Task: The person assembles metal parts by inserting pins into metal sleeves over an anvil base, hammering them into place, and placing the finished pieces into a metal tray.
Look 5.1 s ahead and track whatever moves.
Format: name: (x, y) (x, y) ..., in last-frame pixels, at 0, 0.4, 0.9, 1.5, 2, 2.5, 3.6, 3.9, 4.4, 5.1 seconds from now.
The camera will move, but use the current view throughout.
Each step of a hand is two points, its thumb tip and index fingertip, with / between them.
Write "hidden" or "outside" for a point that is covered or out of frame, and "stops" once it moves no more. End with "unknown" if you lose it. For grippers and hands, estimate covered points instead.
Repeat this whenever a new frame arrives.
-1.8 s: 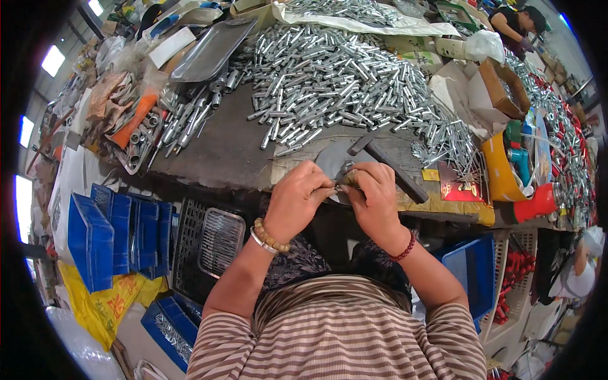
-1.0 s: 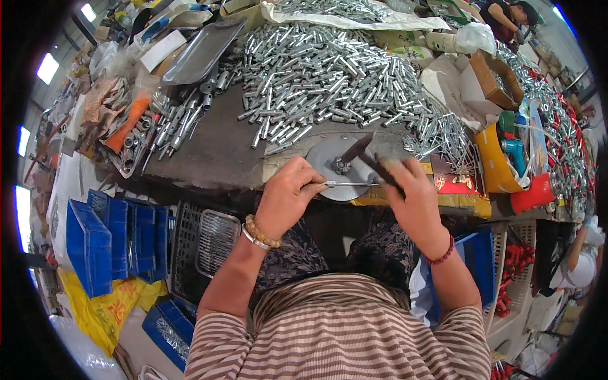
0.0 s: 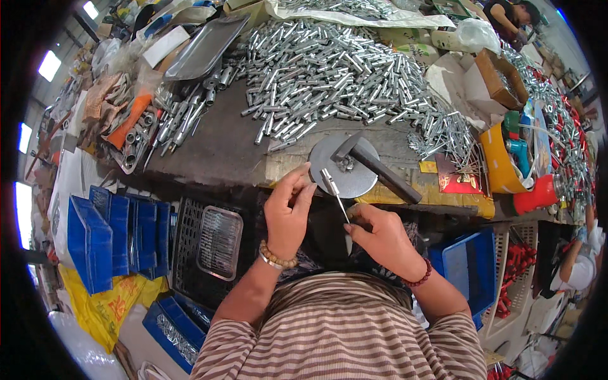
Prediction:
metal sleeve with thin rod attached: (335, 191) (325, 200) (231, 243) hidden hidden hidden hidden hidden hidden hidden
left hand: (314, 189)/(311, 168) (318, 200)/(304, 176) (235, 241)/(223, 236) (217, 250)/(211, 249) (217, 249)/(212, 248) (217, 250)/(210, 249) (213, 254)/(209, 252) (217, 252)/(210, 251) (213, 250)/(207, 250) (246, 180)/(243, 177)
right hand: (349, 226)/(353, 220) (331, 240)/(331, 231) (328, 241)/(324, 225) (330, 240)/(325, 230) (328, 244)/(322, 235) (326, 245)/(321, 236) (327, 243)/(322, 238) (330, 242)/(325, 235) (330, 242)/(325, 238) (323, 248)/(319, 239)

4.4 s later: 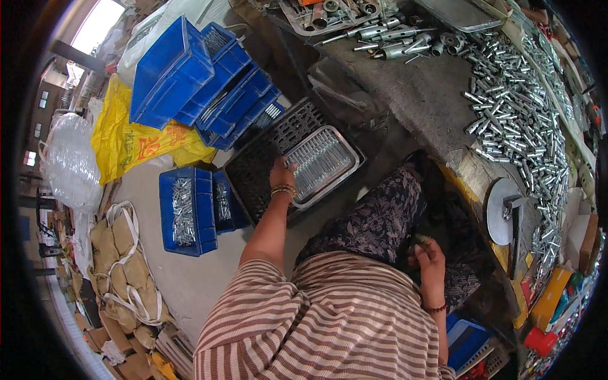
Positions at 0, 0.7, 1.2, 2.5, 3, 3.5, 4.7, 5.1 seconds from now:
shiny metal sleeve: hidden hidden (472, 149) (486, 208) stops
thin metal rod: hidden hidden hidden (532, 241) (526, 265) (510, 270) (491, 220) (490, 220)
left hand: (291, 164)/(285, 159) (435, 151)/(431, 145) (463, 147)/(465, 140) (481, 206)/(484, 200) stops
right hand: (417, 247)/(415, 240) (414, 249)/(415, 239) (512, 288)/(516, 287) (533, 254)/(538, 253) (524, 276)/(531, 274) (526, 270)/(527, 267) (494, 236)/(499, 234) (494, 235)/(498, 231)

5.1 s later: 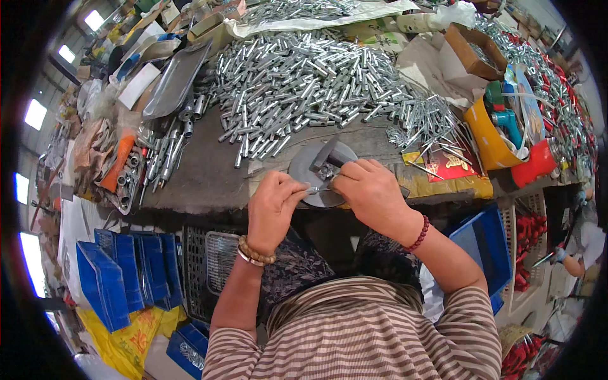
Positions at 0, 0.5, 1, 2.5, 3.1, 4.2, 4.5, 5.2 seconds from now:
dark-handled hammer: (339, 160) (339, 160) (339, 160) (352, 182) (348, 166) (359, 168) stops
shiny metal sleeve: (312, 190) (310, 193) (311, 192) (315, 190) (312, 191) (250, 227) hidden hidden
thin metal rod: (325, 190) (335, 193) (336, 192) (339, 192) (335, 195) hidden hidden hidden
left hand: (303, 195)/(304, 186) (299, 197)/(302, 188) (304, 196)/(304, 187) (303, 195)/(306, 184) (302, 195)/(306, 184) (257, 240)/(238, 228) (231, 283)/(218, 281) (225, 278)/(216, 277)
right hand: (345, 194)/(341, 188) (392, 158)/(393, 154) (398, 151)/(401, 144) (372, 199)/(359, 184) (356, 200)/(356, 193) (335, 240)/(323, 220) (364, 190)/(360, 175) (367, 189)/(362, 177)

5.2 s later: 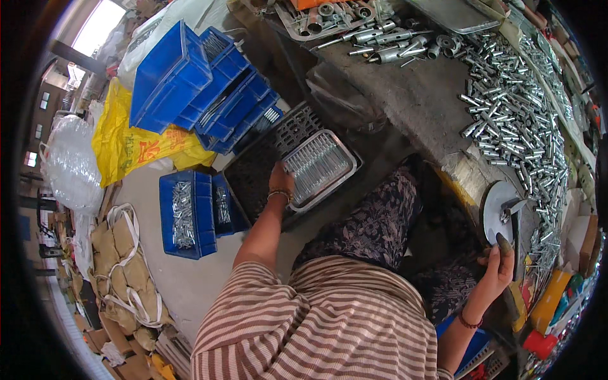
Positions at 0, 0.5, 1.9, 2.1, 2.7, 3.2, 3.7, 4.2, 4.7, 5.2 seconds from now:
left hand: (291, 173)/(283, 164) (276, 145)/(274, 143) (456, 137)/(458, 106) (449, 116)/(448, 88) (443, 108)/(441, 85) (436, 103)/(434, 83) (436, 104)/(433, 83) (442, 114)/(440, 93) (462, 122)/(467, 101) (516, 217)/(525, 214)
right hand: (496, 248)/(499, 236) (494, 249)/(496, 242) (543, 252)/(551, 245) (556, 229)/(562, 223) (520, 261)/(531, 251) (526, 282)/(536, 273) (533, 264)/(536, 259) (524, 250)/(528, 243) (520, 244)/(532, 237) (516, 236)/(525, 233)

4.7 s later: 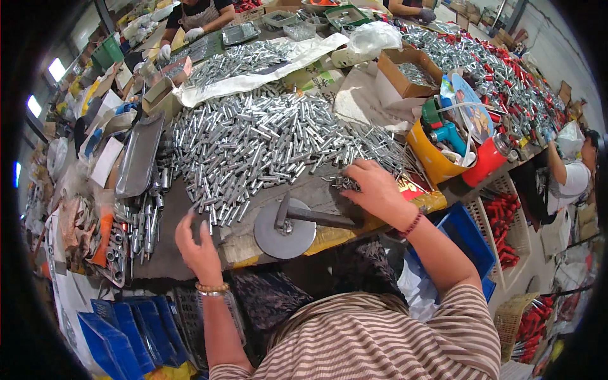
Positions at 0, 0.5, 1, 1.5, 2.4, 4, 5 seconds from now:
handful of small metal pins: (344, 182) (340, 176) (328, 175) (343, 178) (409, 72) hidden hidden
left hand: (208, 222)/(195, 209) (325, 184)/(329, 170) (323, 181)/(322, 171) (337, 178)/(340, 168) (302, 202)/(302, 186) (326, 184)/(335, 174) (330, 183)/(341, 174)
right hand: (348, 192)/(348, 175) (343, 189)/(347, 175) (331, 180)/(332, 170) (338, 164)/(332, 167) (409, 62)/(413, 58) (386, 172)/(383, 172) (381, 171)/(378, 171)

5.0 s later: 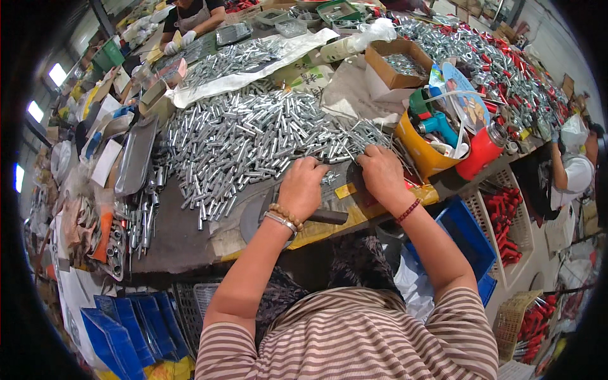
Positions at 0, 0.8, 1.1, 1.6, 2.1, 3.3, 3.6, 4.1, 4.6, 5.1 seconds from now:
handful of small metal pins: (330, 178) (330, 178) (330, 178) (322, 178) (324, 178) (342, 177) (382, 97) hidden hidden hidden
left hand: (314, 178)/(326, 169) (302, 182)/(311, 170) (299, 182)/(307, 170) (304, 181)/(312, 173) (314, 187)/(315, 178) (342, 184)/(340, 153) (303, 196)/(298, 167) (300, 181)/(299, 167) (294, 232)/(298, 218) (300, 243)/(310, 230)
right hand: (367, 165)/(364, 165) (348, 181)/(344, 174) (356, 179)/(353, 172) (337, 176)/(331, 170) (332, 185)/(335, 172) (335, 162)/(324, 164) (363, 92)/(366, 88) (327, 189)/(327, 168) (321, 187)/(324, 175) (329, 193)/(330, 171)

